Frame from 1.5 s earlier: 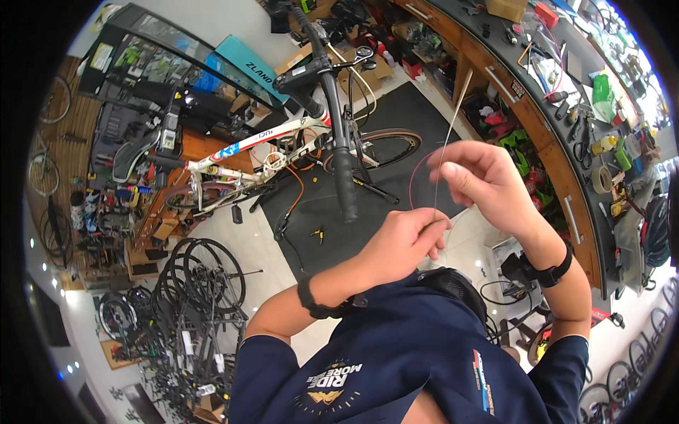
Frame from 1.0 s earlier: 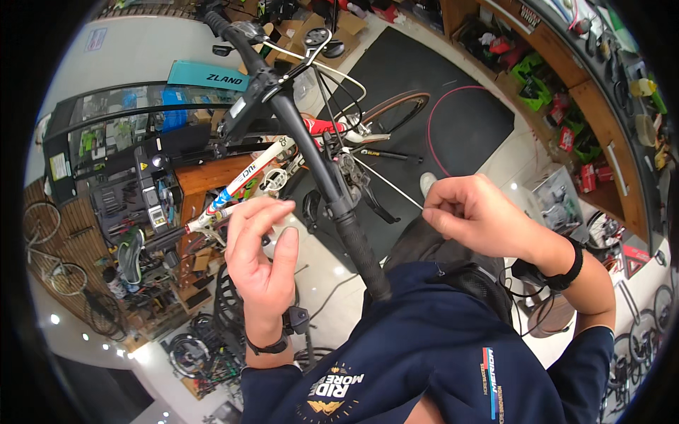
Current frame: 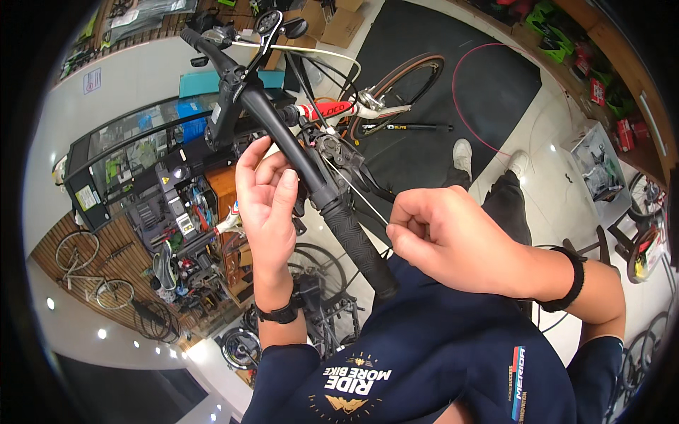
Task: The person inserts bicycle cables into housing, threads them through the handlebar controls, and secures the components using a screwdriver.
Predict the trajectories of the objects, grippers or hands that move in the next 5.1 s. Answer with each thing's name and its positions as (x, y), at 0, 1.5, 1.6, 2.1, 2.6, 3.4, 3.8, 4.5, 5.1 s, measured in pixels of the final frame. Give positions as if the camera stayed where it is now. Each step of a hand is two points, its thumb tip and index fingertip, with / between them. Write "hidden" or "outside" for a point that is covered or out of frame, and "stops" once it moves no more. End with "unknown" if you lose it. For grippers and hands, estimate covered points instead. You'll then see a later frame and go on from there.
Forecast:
thin silver inner cable: (363, 198) (349, 186) (346, 185) (345, 184) (351, 176) (352, 174) (339, 164) (373, 181) (401, 170)
left hand: (291, 170)/(268, 136) (281, 153)/(271, 118) (281, 155)/(269, 118) (284, 155)/(280, 116) (285, 158)/(293, 119) (291, 160)/(300, 123) (294, 162)/(305, 124) (294, 108)/(317, 87) (323, 122)/(328, 125)
right hand: (394, 229)/(408, 239) (379, 221)/(387, 225) (375, 215)/(383, 220) (375, 211)/(381, 212) (385, 214)/(391, 207) (381, 206)/(390, 201) (361, 184)/(369, 178) (409, 207)/(416, 210) (421, 213)/(424, 205)

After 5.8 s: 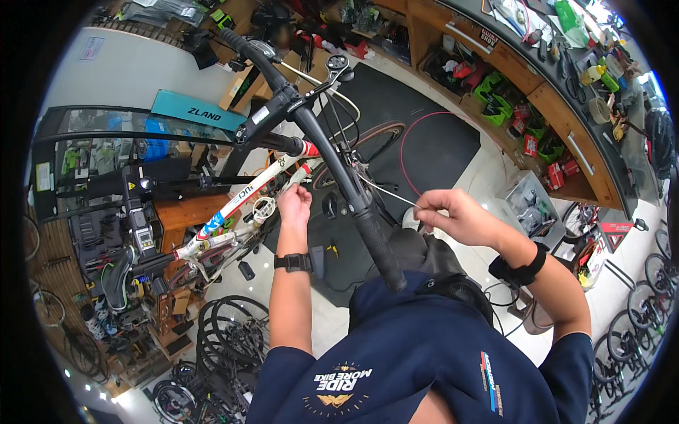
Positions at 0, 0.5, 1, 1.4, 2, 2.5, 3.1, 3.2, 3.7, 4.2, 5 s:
thin silver inner cable: (390, 194) (402, 210) (371, 177) (416, 205) (360, 166) (415, 217) (379, 190) (384, 194) (358, 170) (405, 214) (374, 188)
left hand: (294, 180)/(298, 181) (282, 242)/(283, 241) (326, 162)/(319, 137) (320, 155)/(326, 149) (320, 238)/(316, 236) (332, 145)/(337, 127) (303, 200)/(303, 200) (297, 226)/(296, 223) (307, 210)/(307, 207) (330, 128)/(340, 132) (318, 143)/(322, 149)
right hand: (419, 214)/(418, 219) (441, 225)/(442, 225) (387, 188)/(394, 194) (474, 231)/(477, 237) (382, 179)/(389, 178) (474, 253)/(470, 262) (406, 201)/(408, 200) (418, 203)/(421, 202) (383, 188)/(391, 191) (448, 244)/(451, 243) (410, 198)/(414, 199)

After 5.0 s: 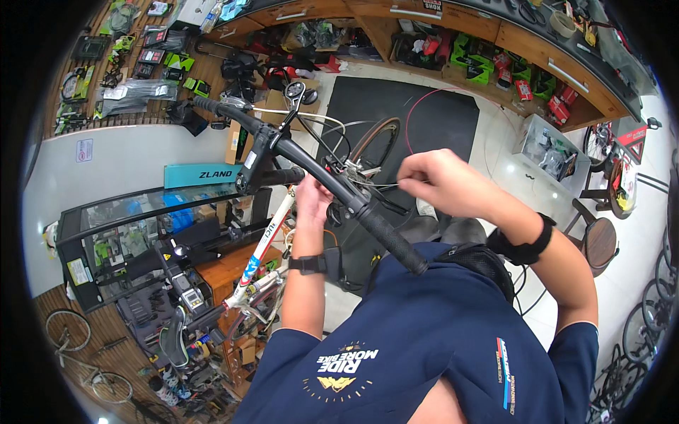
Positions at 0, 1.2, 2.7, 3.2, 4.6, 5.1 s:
left hand: (320, 165)/(325, 169) (314, 182)/(306, 167) (316, 153)/(325, 161) (326, 150)/(332, 147) (302, 169)/(310, 160) (340, 229)/(344, 221)
right hand: (407, 184)/(412, 184) (358, 190)/(360, 181) (400, 172)/(397, 173) (395, 185)/(389, 172) (589, 149)/(583, 138) (579, 50)/(577, 51)

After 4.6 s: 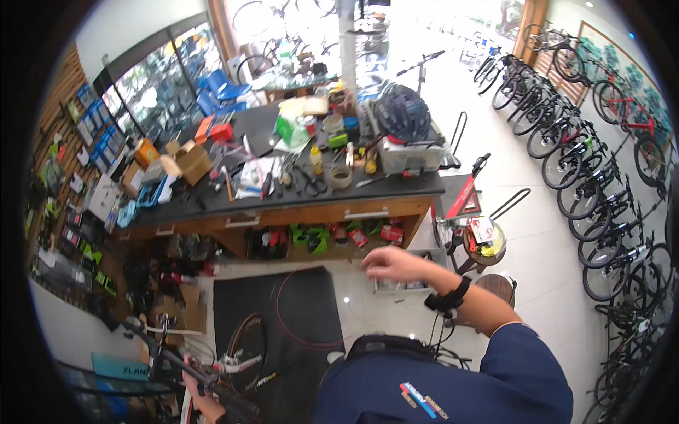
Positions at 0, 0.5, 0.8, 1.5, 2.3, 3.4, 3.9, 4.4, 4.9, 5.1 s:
short pink cable tube: (260, 170) (260, 170) (260, 170) (260, 170) (260, 170) (241, 171) (272, 145) (267, 147) (275, 155) (275, 155)
left hand: (185, 365)/(189, 359) (238, 405)/(239, 399) outside (384, 414)/(387, 415) (375, 402)/(374, 403) (298, 350)/(290, 347) (292, 347)/(286, 347) (229, 262)/(228, 263) (190, 216)/(187, 218) (192, 212)/(180, 212)
right hand: (368, 274)/(364, 268) (345, 194)/(347, 194) (302, 190)/(307, 184) (261, 185)/(264, 178) (252, 151)/(249, 152) (244, 188)/(243, 184) (268, 179)/(269, 179) (269, 179)/(271, 176) (296, 139)/(299, 138) (311, 140)/(315, 139)

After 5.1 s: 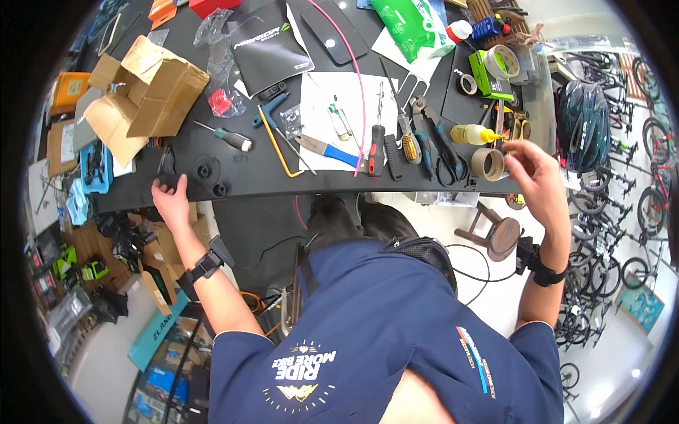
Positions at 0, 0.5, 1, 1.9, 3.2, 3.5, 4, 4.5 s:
black shifter cover: (168, 166) (167, 162) (162, 167) (169, 208) outside outside outside outside
green and gray screwdriver: (228, 137) (228, 137) (228, 137) (223, 132) (401, 377) (371, 390) (406, 377) (394, 388)
left hand: (184, 174)/(160, 178) (187, 170)/(164, 167) (185, 172)/(167, 169) (223, 197)/(196, 190) (391, 384)/(372, 397) (375, 391)/(365, 397) (402, 379)/(382, 388) (395, 384)/(373, 396)
right hand: (507, 160)/(506, 148) (463, 199)/(460, 178) (443, 185)/(437, 158) (255, 146)/(244, 142) (391, 390)/(380, 380) (371, 396)/(372, 388) (392, 383)/(390, 376) (381, 390)/(381, 383)

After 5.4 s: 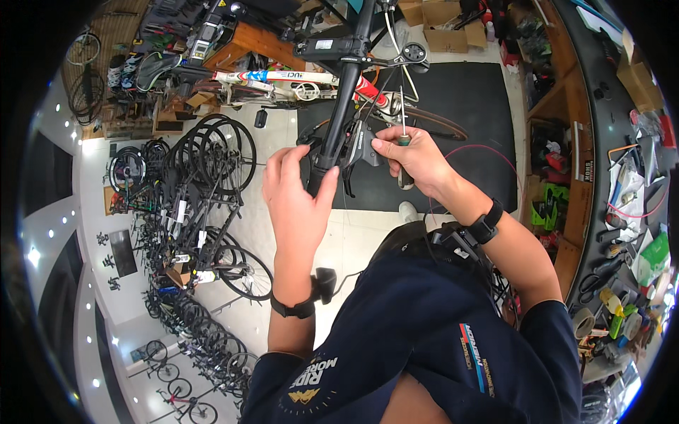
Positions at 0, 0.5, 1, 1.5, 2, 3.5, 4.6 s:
black shifter cover: (361, 145) (353, 144) (347, 143) (349, 145) (348, 147) (345, 148) (351, 144)
green and gray screwdriver: (404, 143) (392, 143) (390, 144) (390, 147) hidden (386, 151) (391, 150)
left hand: (331, 172)/(304, 150) (348, 158)/(308, 127) (351, 158)/(311, 126) (349, 164)/(320, 128) (345, 168)/(338, 138) (350, 165)/(336, 134) (349, 162)/(337, 146)

